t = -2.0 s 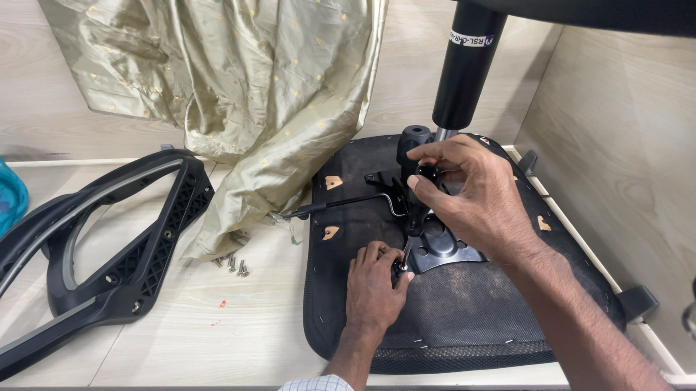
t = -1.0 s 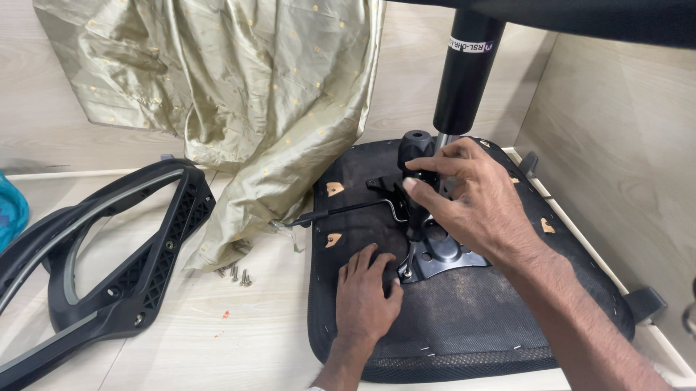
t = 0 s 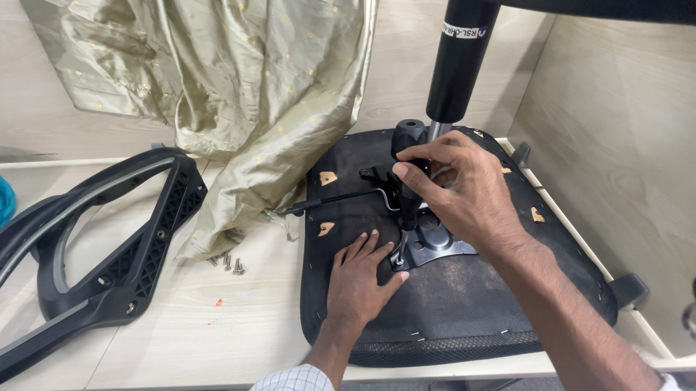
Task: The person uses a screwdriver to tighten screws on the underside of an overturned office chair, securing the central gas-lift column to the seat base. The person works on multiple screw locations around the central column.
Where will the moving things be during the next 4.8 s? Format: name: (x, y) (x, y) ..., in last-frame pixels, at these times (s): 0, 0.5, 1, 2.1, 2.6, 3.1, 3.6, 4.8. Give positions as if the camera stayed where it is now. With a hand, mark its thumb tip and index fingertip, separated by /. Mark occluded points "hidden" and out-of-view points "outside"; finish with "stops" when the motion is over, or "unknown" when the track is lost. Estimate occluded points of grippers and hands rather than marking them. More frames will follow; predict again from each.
right hand: (396, 169)/(402, 162) (402, 174)/(412, 161) (419, 173)/(419, 155) (423, 172)/(418, 159) (418, 175)/(417, 158) (420, 171)/(418, 155) (426, 169)/(425, 152) (420, 166)/(416, 151)

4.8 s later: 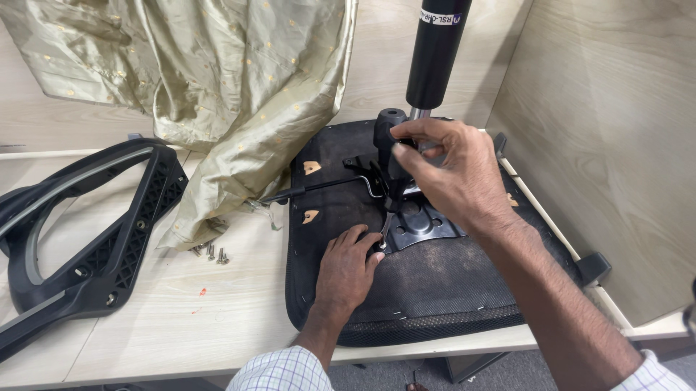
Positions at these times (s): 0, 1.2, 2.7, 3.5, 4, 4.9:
right hand: (401, 151)/(397, 137) (406, 153)/(411, 140) (405, 159)/(401, 144) (405, 173)/(402, 153) (401, 163)/(396, 143) (396, 158)/(399, 145)

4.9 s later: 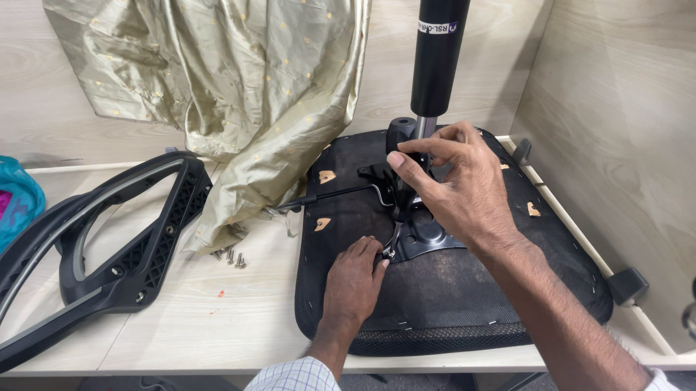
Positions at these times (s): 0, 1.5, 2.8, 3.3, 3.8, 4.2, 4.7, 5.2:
right hand: (397, 165)/(402, 153) (392, 169)/(399, 159) (376, 170)/(389, 156) (385, 164)/(394, 153) (416, 160)/(402, 147) (383, 164)/(392, 155) (373, 170)/(387, 156) (382, 164)/(390, 146)

